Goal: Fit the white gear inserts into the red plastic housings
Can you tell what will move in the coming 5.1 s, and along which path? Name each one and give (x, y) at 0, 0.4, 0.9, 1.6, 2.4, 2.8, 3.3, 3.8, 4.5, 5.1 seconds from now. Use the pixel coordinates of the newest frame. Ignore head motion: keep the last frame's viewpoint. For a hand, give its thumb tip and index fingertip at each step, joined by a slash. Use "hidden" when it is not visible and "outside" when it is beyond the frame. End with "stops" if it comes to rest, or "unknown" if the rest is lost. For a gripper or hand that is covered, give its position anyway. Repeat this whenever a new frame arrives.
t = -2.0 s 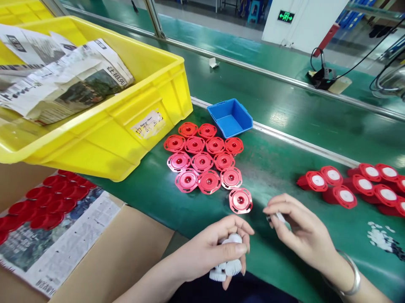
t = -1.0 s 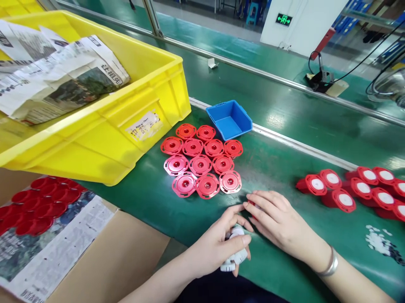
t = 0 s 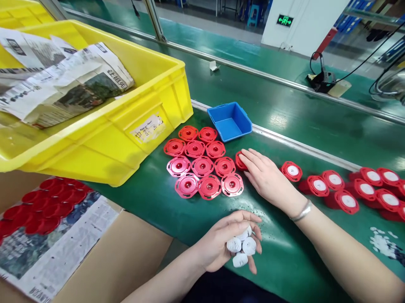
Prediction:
red plastic housing: (242, 160) (279, 205) (284, 208) (284, 208) (284, 208) (284, 208) (284, 208) (278, 209) (317, 206) (317, 206)
bunch of white gear inserts: (242, 247) (251, 256) (271, 279) (268, 259) (266, 257) (267, 257) (266, 257) (265, 257) (254, 255) (244, 249)
white gear insert: hidden hidden hidden (299, 212) (282, 208) (293, 205) (289, 210) (278, 209) (320, 206) (320, 206)
left hand: (248, 225)/(261, 223) (261, 240)/(269, 229) (296, 279)/(287, 240) (289, 255)/(289, 243) (283, 247)/(287, 242) (283, 247)/(286, 243) (283, 248)/(285, 242) (284, 252)/(285, 238) (268, 254)/(272, 217) (254, 247)/(264, 217)
right hand: (247, 173)/(238, 158) (285, 242)/(275, 218) (288, 283)/(271, 269) (297, 214)/(293, 207) (287, 212)/(282, 206) (295, 209)/(294, 200) (292, 212)/(291, 207) (286, 229)/(278, 211) (265, 270)/(250, 242) (260, 251)/(250, 238)

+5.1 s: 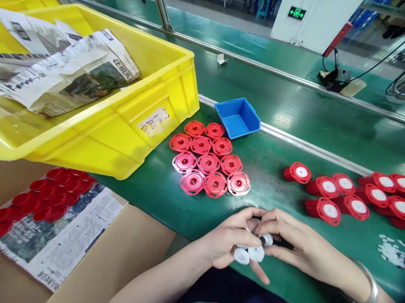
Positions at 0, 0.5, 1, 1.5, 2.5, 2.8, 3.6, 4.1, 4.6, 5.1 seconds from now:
red plastic housing: (239, 183) (239, 183) (237, 185) (252, 192) (302, 187) stops
red plastic housing: (231, 165) (231, 165) (231, 165) (231, 165) (231, 165) (231, 165) (231, 165) (231, 165) (246, 182) (279, 195)
bunch of white gear inserts: (251, 250) (250, 250) (248, 249) (249, 250) (249, 244) (243, 238) (241, 242) (240, 241) (242, 242) (245, 241)
white gear insert: (266, 240) (262, 189) (243, 184) (264, 185) (304, 186) stops
white gear insert: hidden hidden hidden hidden (259, 240) (265, 224) (234, 162) (228, 163) (246, 180) hidden
left hand: (262, 249)/(272, 219) (260, 241)/(271, 227) (260, 240)/(269, 228) (260, 240)/(268, 230) (261, 243)/(263, 213) (256, 236)/(262, 213) (261, 244)/(261, 231) (261, 243)/(261, 230) (262, 239)/(262, 230) (264, 235)/(264, 230)
right hand: (267, 253)/(258, 239) (256, 192)/(251, 187) (242, 188)/(230, 178) (260, 207)/(247, 193) (257, 260)/(254, 243) (263, 235)/(260, 219) (231, 165)/(225, 159) (231, 178)/(223, 162) (246, 193)/(243, 182) (292, 197)/(288, 188)

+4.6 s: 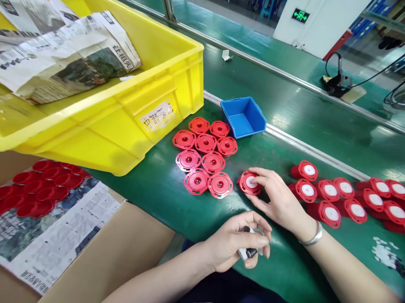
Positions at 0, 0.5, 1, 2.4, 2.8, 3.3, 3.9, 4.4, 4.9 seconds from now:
red plastic housing: (251, 183) (284, 198) (295, 198) (287, 226) (286, 227) (287, 228) stops
bunch of white gear inserts: (249, 245) (252, 243) (255, 244) (260, 244) (265, 245) stops
left hand: (270, 242)/(269, 232) (272, 238)/(270, 233) (273, 236)/(271, 234) (269, 231)/(271, 233) stops
right hand: (252, 194)/(249, 183) (300, 200)/(295, 191) (311, 197)/(293, 191) (304, 224)/(284, 219) (304, 225)/(282, 220) (307, 226)/(284, 222) stops

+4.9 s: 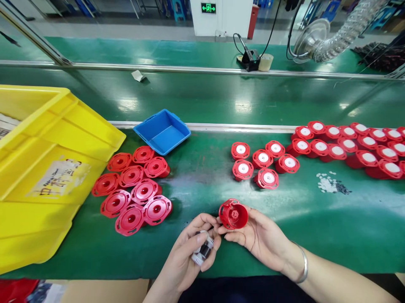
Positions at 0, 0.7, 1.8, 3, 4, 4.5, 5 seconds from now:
red plastic housing: (234, 215) (234, 216) (234, 214) (235, 212) (235, 212) (234, 212) (241, 204)
right hand: (242, 206)/(223, 215) (242, 205)/(224, 215) (243, 206)/(224, 213) (243, 206)/(224, 213) (242, 206)/(226, 213) (242, 206)/(226, 212) (245, 214)/(239, 203)

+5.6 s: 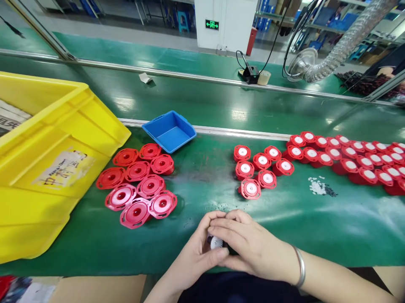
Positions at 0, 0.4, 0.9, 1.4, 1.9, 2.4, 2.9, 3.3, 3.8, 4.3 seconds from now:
red plastic housing: (163, 204) (163, 204) (163, 204) (158, 208) (161, 207) (182, 194) (192, 191) (199, 184) (201, 185) (193, 194)
bunch of white gear inserts: (216, 243) (211, 253) (169, 261) (164, 261) (165, 260) (167, 259) (167, 260) (167, 257) (169, 258) (172, 255)
white gear insert: hidden hidden (160, 204) (147, 209) (146, 210) (173, 195) hidden hidden hidden hidden
left hand: (226, 250)/(227, 218) (229, 271)/(227, 236) (187, 247)/(196, 235) (177, 249)/(191, 242) (177, 247)/(192, 247) (180, 246)/(194, 233) (183, 242)/(194, 233) (182, 241)/(195, 232) (184, 239)/(196, 231) (187, 236)/(197, 231)
right hand: (220, 266)/(208, 236) (214, 262)/(206, 253) (167, 205)/(155, 207) (158, 210)/(141, 208) (156, 222)/(151, 202) (182, 207)/(173, 194) (193, 191)/(196, 183) (199, 178)/(191, 181) (203, 179)/(192, 183) (200, 186)/(184, 197)

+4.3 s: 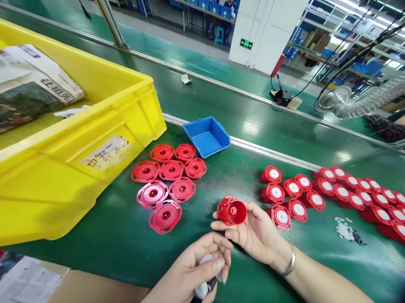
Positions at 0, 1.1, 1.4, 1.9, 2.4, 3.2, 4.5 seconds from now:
red plastic housing: (232, 210) (232, 211) (232, 211) (239, 205) (252, 198) stops
red plastic housing: (166, 215) (166, 215) (166, 215) (166, 215) (166, 215) (185, 222) (210, 220)
bunch of white gear inserts: (206, 277) (209, 276) (210, 276) (206, 279) (206, 277) (212, 281) (214, 275)
white gear insert: hidden hidden hidden (242, 203) (254, 197) stops
left hand: (225, 259)/(230, 253) (227, 261)/(232, 253) (226, 259)/(231, 252) (225, 269)/(230, 254) (223, 278)/(229, 258) (223, 302)/(237, 282) (226, 293)/(234, 268)
right hand: (241, 204)/(221, 211) (240, 204)/(223, 209) (239, 205)/(221, 209) (239, 214)/(239, 203) (225, 231)/(218, 215) (209, 243)/(185, 241) (228, 294)/(212, 273)

